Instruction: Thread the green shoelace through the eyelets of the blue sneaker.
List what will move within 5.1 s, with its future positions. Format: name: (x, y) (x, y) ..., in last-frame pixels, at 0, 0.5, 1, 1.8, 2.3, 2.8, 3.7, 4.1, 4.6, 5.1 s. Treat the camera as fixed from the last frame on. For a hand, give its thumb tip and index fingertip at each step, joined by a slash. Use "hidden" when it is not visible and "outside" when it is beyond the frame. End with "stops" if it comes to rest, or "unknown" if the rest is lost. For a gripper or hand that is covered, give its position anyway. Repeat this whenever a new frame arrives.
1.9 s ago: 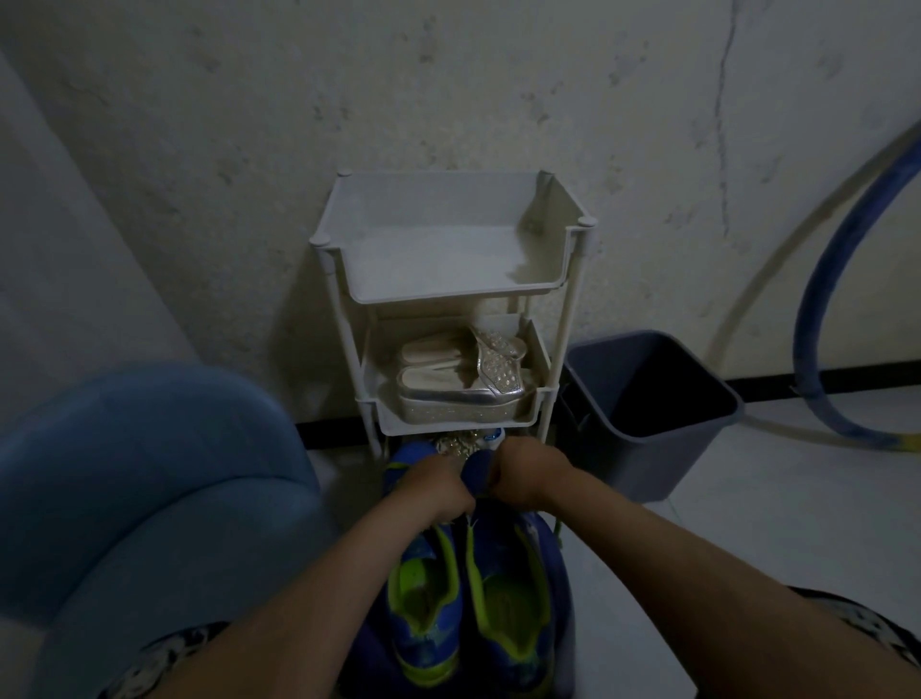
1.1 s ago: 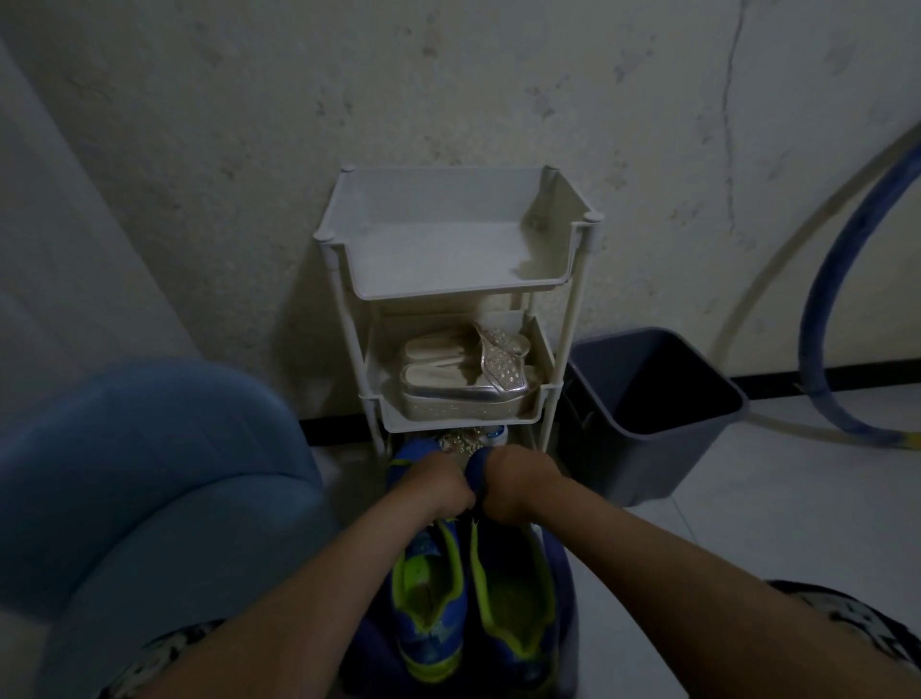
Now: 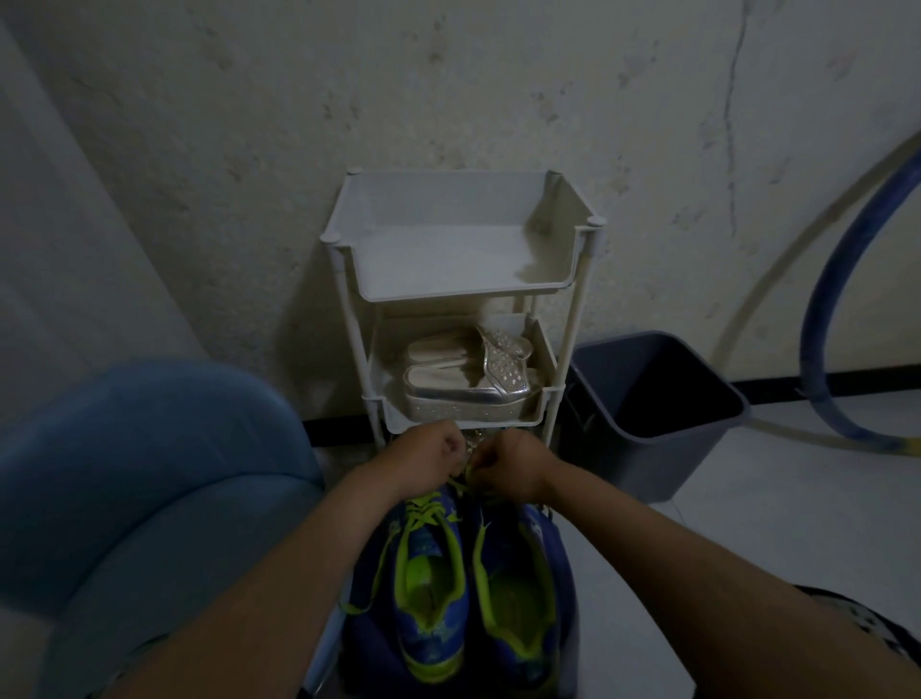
green shoelace: (465, 473) (470, 470) (458, 434) (451, 432) (467, 431) (455, 438) (404, 464) (466, 447) (481, 421) (461, 417)
left hand: (463, 454)/(463, 457) (472, 464)/(468, 470) (455, 389)/(456, 397) (436, 365)/(448, 381) (477, 460)/(480, 469) (448, 395)/(468, 410) (338, 476)/(333, 461) (442, 472)/(444, 485) (477, 433)/(481, 445) (464, 369)/(473, 379)
right hand: (473, 476)/(474, 482) (473, 436)/(472, 442) (465, 467)/(466, 469) (467, 459)/(461, 459) (466, 394)/(465, 406) (474, 464)/(466, 464) (438, 457)/(446, 478) (455, 400)/(446, 428) (494, 395)/(489, 413) (468, 433)/(467, 444)

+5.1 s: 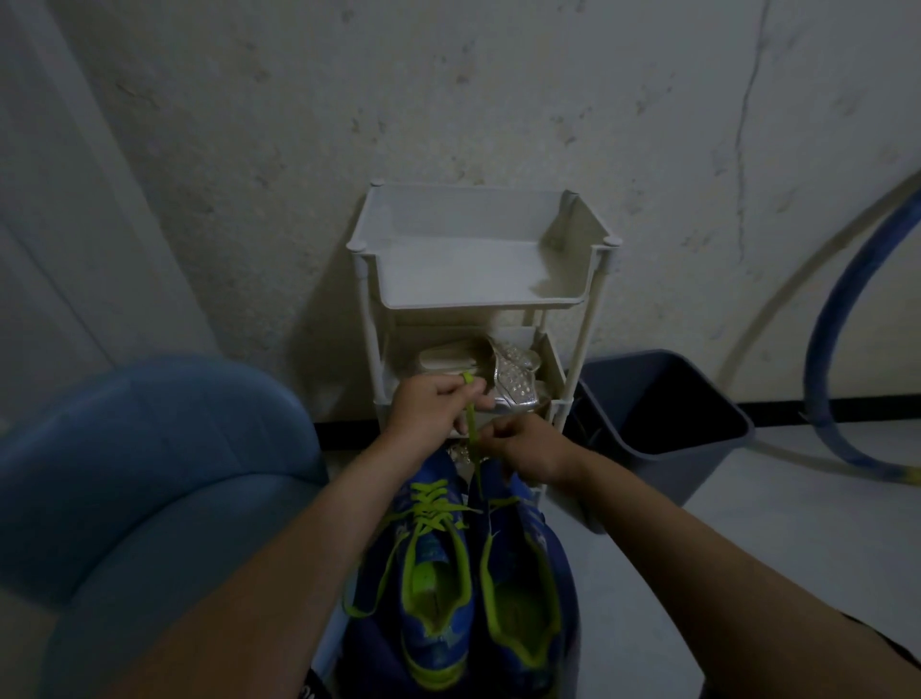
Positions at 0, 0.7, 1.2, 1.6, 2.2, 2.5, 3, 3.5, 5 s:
green shoelace: (473, 425) (480, 430) (492, 407) (488, 422) (456, 438) (472, 443) (465, 428) (504, 501) (521, 502)
left hand: (479, 378)/(486, 388) (457, 393)/(476, 389) (484, 419)/(488, 439) (468, 438)/(477, 423) (405, 481)/(393, 471) (424, 449)/(437, 436) (471, 382)/(477, 391) (494, 469)/(498, 484) (515, 507)/(502, 505)
right hand: (479, 441)/(477, 451) (474, 400)/(464, 413) (524, 358)/(503, 362) (503, 382)/(486, 391) (513, 381)/(495, 388) (493, 397)/(488, 406) (481, 429)/(483, 438) (526, 506)/(537, 502) (531, 509)/(539, 512)

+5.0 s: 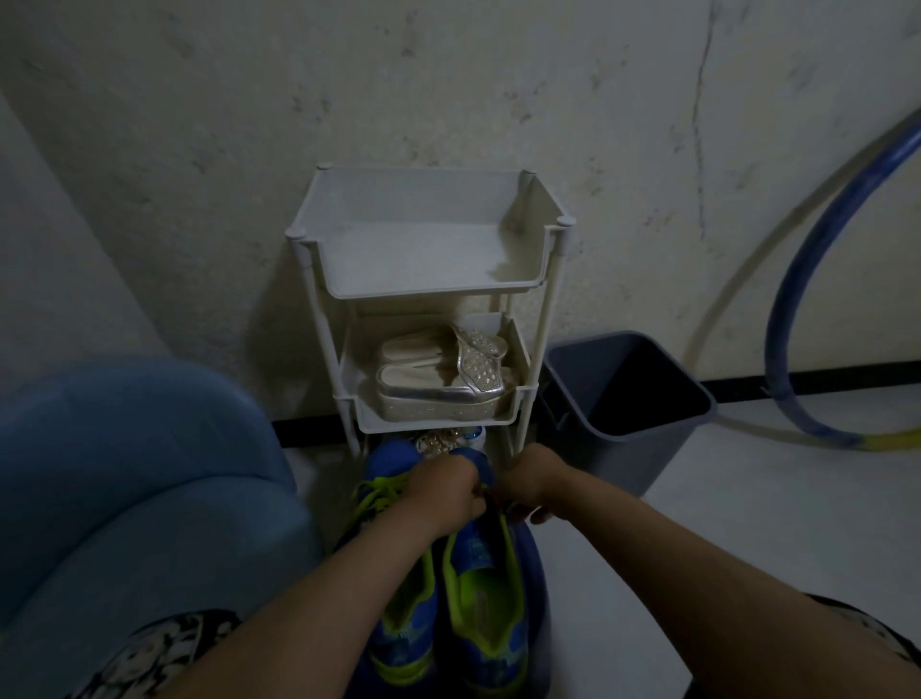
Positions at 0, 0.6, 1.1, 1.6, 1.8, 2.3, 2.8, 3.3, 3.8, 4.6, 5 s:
green shoelace: (486, 491) (480, 492) (482, 491) (486, 492) (487, 490) (504, 437) (479, 419) (506, 368) (473, 412) (487, 435) (478, 416)
left hand: (480, 496)/(468, 496) (478, 496)/(465, 513) (477, 498)/(465, 506) (480, 492)/(470, 501) (479, 493)/(472, 500) (503, 460)/(498, 471) (472, 372)/(477, 387) (503, 450)/(493, 465) (468, 359)/(478, 369) (489, 472)/(486, 476) (447, 367)/(460, 365)
right hand: (496, 498)/(505, 500) (490, 496)/(504, 496) (489, 496)/(503, 498) (494, 492)/(507, 499) (506, 488)/(512, 497) (515, 395)/(502, 414) (485, 451)/(482, 463) (505, 357)/(488, 362) (480, 461)/(477, 474) (481, 392)/(467, 408) (478, 389)/(468, 416)

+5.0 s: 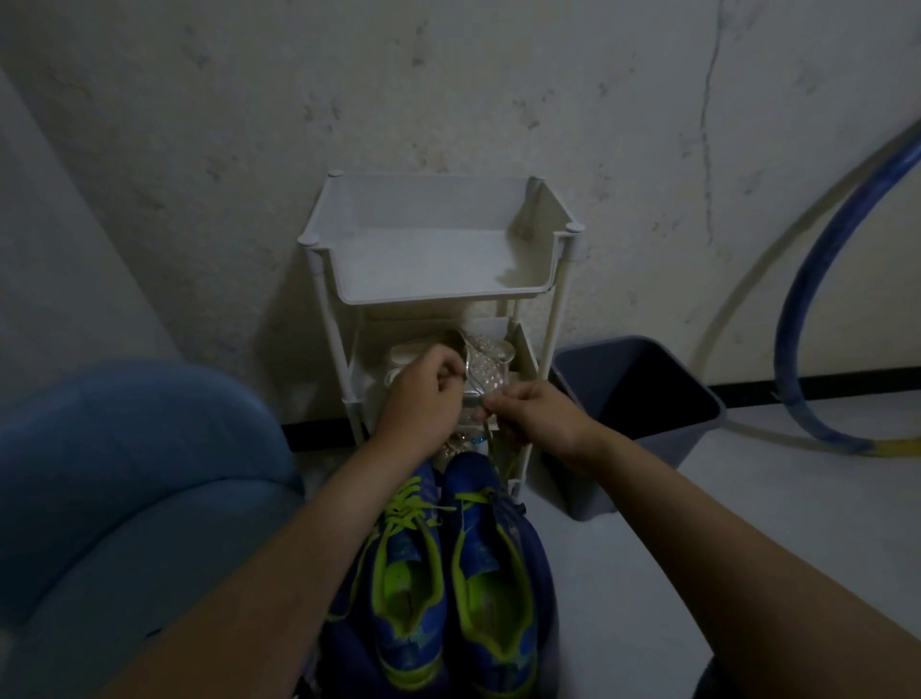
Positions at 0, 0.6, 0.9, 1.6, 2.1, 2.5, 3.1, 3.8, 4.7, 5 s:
green shoelace: (486, 421) (458, 411) (455, 435) (470, 449) (483, 495) (486, 495) (463, 500) (459, 504) (445, 490) (442, 481)
left hand: (456, 372)/(469, 370) (433, 406)/(419, 419) (387, 413)/(384, 427) (439, 441)/(440, 460) (473, 452)/(459, 467) (469, 462)/(462, 479) (449, 524)/(434, 511) (446, 509)/(438, 513) (438, 464)/(434, 474) (427, 453)/(436, 462)
right hand: (487, 394)/(477, 420) (485, 405)/(482, 432) (523, 461)/(525, 457) (492, 446)/(503, 460) (477, 449)/(474, 457) (482, 461)/(483, 467) (472, 501)/(490, 508) (460, 505)/(478, 517) (451, 497)/(449, 499) (447, 470)/(449, 481)

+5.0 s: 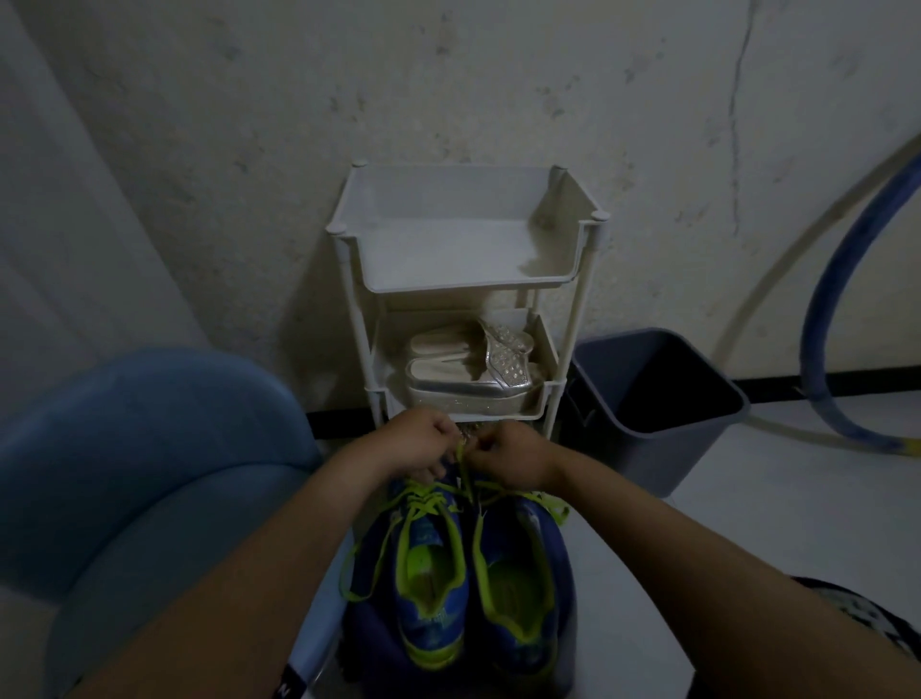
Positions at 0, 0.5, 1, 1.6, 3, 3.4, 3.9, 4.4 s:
green shoelace: (463, 468) (460, 430) (463, 432) (450, 453) (483, 416) (482, 379) (470, 371) (500, 376)
left hand: (449, 441)/(458, 449) (445, 374)/(456, 391) (465, 466)/(475, 468) (441, 386)/(454, 400) (486, 418)/(493, 415) (477, 348)/(491, 346) (465, 329)/(472, 320) (491, 394)/(491, 408)
right hand: (468, 457)/(470, 469) (465, 439)/(461, 450) (461, 391)/(454, 404) (475, 467)/(463, 472) (488, 358)/(478, 398) (487, 359)/(481, 398) (470, 374)/(467, 400) (515, 337)/(495, 346)

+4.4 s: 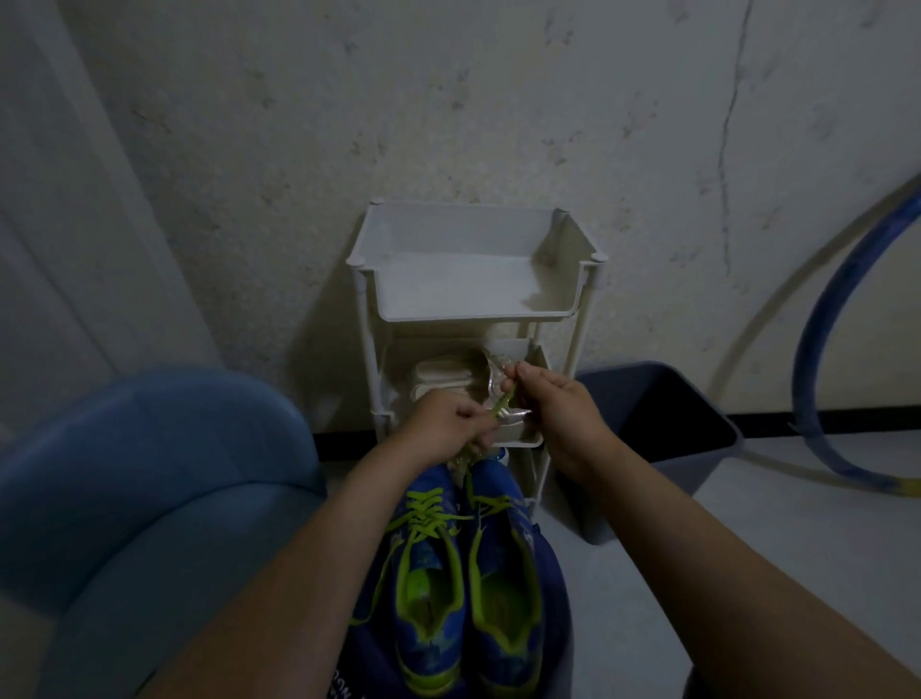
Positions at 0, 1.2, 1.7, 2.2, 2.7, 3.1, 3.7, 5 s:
green shoelace: (502, 404) (460, 443) (469, 465) (480, 463) (494, 499) (495, 509) (511, 504) (535, 464)
left hand: (493, 420)/(493, 434) (390, 482)/(387, 481) (474, 426)/(481, 439) (458, 459)/(469, 461) (492, 477)/(486, 484) (486, 502)/(484, 505) (497, 504)/(490, 523) (529, 484)/(526, 492)
right hand: (518, 367)/(499, 375) (507, 395)/(489, 395) (497, 420)/(481, 427) (501, 469)/(500, 472) (498, 479)/(506, 484) (510, 521)/(529, 516) (524, 516)/(530, 524) (550, 422)/(537, 438)

